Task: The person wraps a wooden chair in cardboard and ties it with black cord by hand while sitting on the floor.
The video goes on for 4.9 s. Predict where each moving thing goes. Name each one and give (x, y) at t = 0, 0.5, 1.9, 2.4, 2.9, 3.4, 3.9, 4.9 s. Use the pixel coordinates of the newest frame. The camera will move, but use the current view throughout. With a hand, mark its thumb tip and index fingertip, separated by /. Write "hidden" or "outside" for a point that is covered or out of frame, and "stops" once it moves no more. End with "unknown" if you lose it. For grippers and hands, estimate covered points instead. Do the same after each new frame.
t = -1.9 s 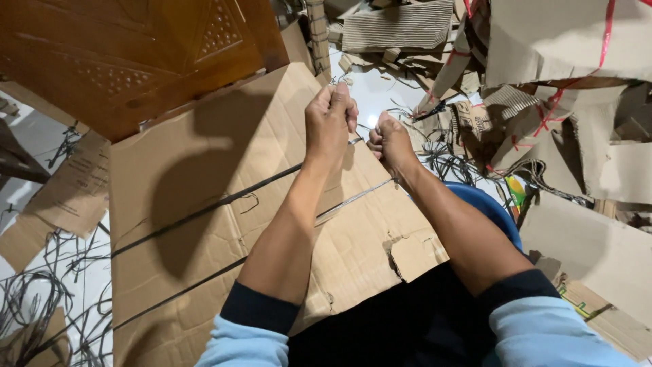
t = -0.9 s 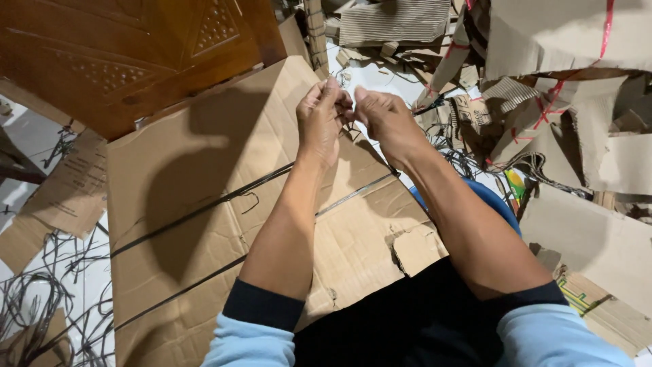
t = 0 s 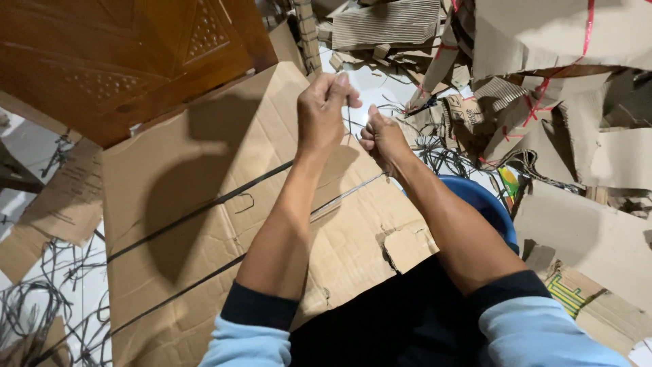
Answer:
left hand: (343, 73)/(352, 93) (329, 103)/(314, 62) (355, 127)/(353, 142) (359, 113)/(362, 123) (356, 106)/(355, 114) (350, 103)/(345, 103) (349, 127)/(335, 100) (349, 128)/(350, 120)
right hand: (371, 100)/(376, 125) (374, 101)/(377, 125) (378, 67)/(384, 80) (370, 114)/(362, 88) (360, 116)/(362, 110) (357, 115)/(355, 121) (357, 121)/(357, 124) (360, 120)/(357, 120)

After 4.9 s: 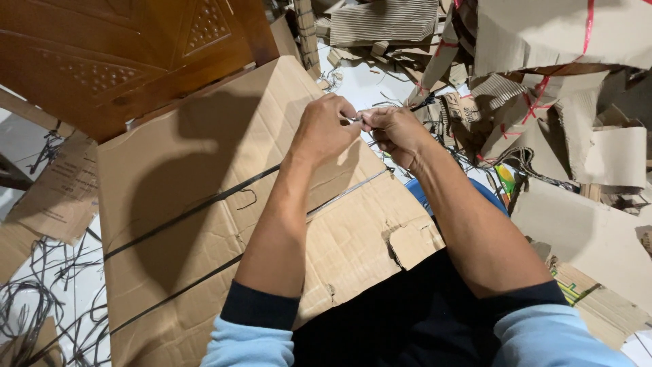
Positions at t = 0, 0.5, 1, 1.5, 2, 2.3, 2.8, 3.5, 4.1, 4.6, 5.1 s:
wooden chair wrapped in cardboard: (247, 209) (247, 209) (247, 209) (247, 209) (247, 209) (247, 209) (247, 209) (247, 209) (259, 208) (250, 214) (242, 228)
black plastic cord: (255, 179) (255, 178) (255, 178) (248, 184) (242, 187) (246, 185) (250, 185) (257, 183) (239, 194) stops
left hand: (353, 123)/(354, 116) (353, 121)/(351, 126) (347, 115)/(348, 119) (337, 115)/(340, 122) (343, 118)/(342, 125) (341, 102)/(345, 104) (329, 95)/(328, 106) (327, 91)/(326, 108) (271, 198)/(244, 163) (131, 252)/(91, 251) (133, 335)/(127, 316)
right hand: (364, 116)/(361, 116) (361, 116)/(360, 115) (356, 114)/(357, 118) (365, 132)/(366, 142) (372, 123)/(372, 137) (390, 93)/(390, 111) (386, 82)/(388, 93) (384, 92)/(376, 93) (346, 163)/(339, 128) (364, 163)/(362, 122) (385, 206)/(379, 158)

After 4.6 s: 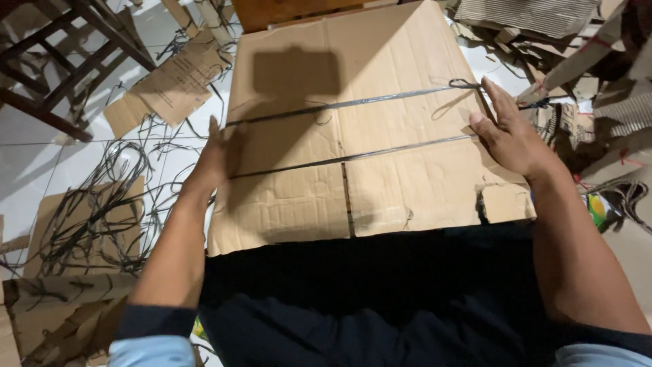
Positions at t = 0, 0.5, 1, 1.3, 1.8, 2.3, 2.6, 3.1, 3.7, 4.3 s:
wooden chair wrapped in cardboard: (344, 131) (342, 134) (351, 125) (342, 125) (349, 137) (350, 165) (350, 165) (350, 165) (354, 156) (346, 159)
left hand: (241, 126)/(206, 119) (228, 186)/(222, 175) (233, 185)/(226, 174) (227, 192)/(215, 175) (334, 219)/(312, 168) (330, 212)/(323, 173) (331, 211)/(329, 176) (359, 211)/(350, 173) (264, 224)/(245, 181) (274, 214)/(255, 172)
right hand: (474, 114)/(484, 78) (481, 159)/(489, 116) (483, 154)/(489, 116) (474, 150)/(482, 113) (456, 194)/(456, 137) (449, 215)/(437, 159) (412, 208)/(396, 162) (366, 218)/(358, 178) (459, 206)/(443, 165) (448, 200)/(448, 158)

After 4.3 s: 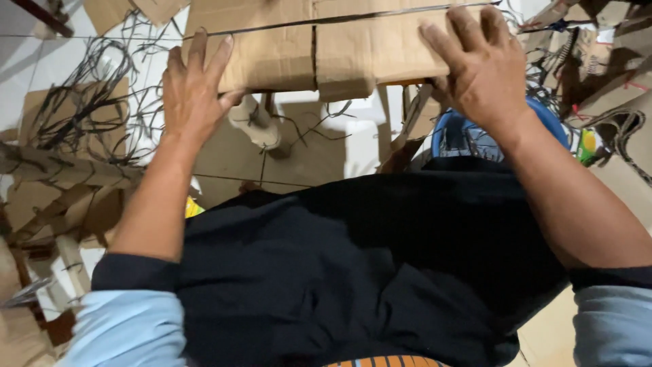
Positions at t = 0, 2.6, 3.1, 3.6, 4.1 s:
wooden chair wrapped in cardboard: (321, 25) (338, 10) stops
black plastic cord: hidden (256, 117) (256, 132) (114, 26) outside
left hand: (245, 91)/(224, 34) (248, 119)/(247, 115) (240, 126)/(243, 127) (128, 36)/(126, 41) (285, 36)/(280, 36)

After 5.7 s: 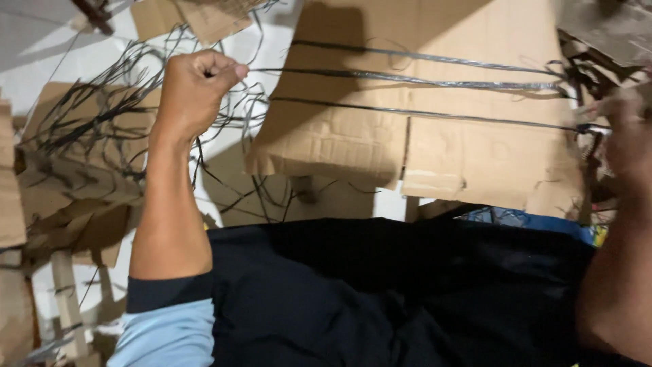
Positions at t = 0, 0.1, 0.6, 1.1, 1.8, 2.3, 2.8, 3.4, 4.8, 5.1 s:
black plastic cord: (413, 81) (419, 77) (428, 77) (440, 90) (453, 147) (407, 199) (418, 174) (402, 168) (427, 75) (427, 75)
left hand: (245, 69)/(243, 79) (255, 70)/(257, 77) (285, 86)/(288, 88) (305, 99)/(311, 96) (305, 106)/(303, 104) (305, 89)/(304, 92) (339, 67)/(336, 68) (295, 73)/(296, 70) (283, 99)/(286, 89) (279, 130)/(285, 120)
right hand: (603, 94)/(628, 63) (563, 103)/(583, 67) (492, 114)/(500, 101) (499, 108)/(512, 73) (449, 160)/(461, 159) (397, 207)/(389, 219) (401, 193)/(390, 208) (412, 195)/(395, 199) (592, 176)/(575, 177) (556, 171)/(563, 168)

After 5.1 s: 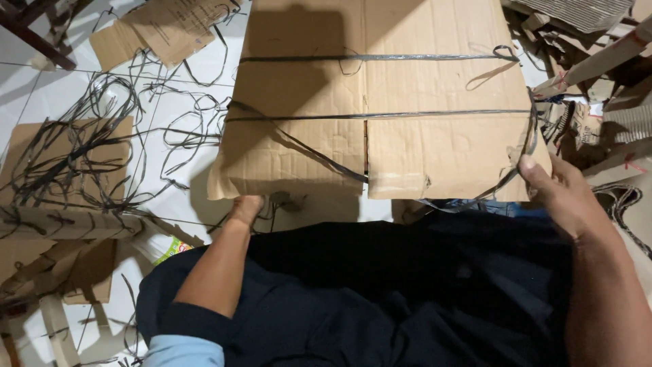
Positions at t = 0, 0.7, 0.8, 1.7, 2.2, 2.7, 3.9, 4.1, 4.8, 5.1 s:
wooden chair wrapped in cardboard: (372, 84) (380, 61) (383, 54) (389, 45) (377, 24) (360, 31) (400, 26) (402, 23) (383, 30) (385, 30)
black plastic cord: (359, 177) (359, 177) (359, 177) (359, 177) (359, 177) (359, 177) (374, 130) (379, 129) (390, 129) (384, 135)
left hand: (250, 148)/(256, 136) (231, 125)/(246, 113) (229, 116)/(246, 104) (235, 97)/(252, 94) (265, 100)/(273, 89) (262, 99)/(264, 98) (280, 95)/(276, 82) (281, 98)/(276, 85) (273, 107)/(275, 94) (265, 106)/(272, 95)
right hand: (523, 158)/(533, 152) (590, 93)/(560, 115) (591, 80)/(575, 106) (624, 54)/(597, 55) (641, 11)/(610, 48) (552, 134)/(531, 128) (416, 165)/(405, 178) (444, 172)/(432, 182) (480, 176)/(478, 178) (476, 180)/(473, 184)

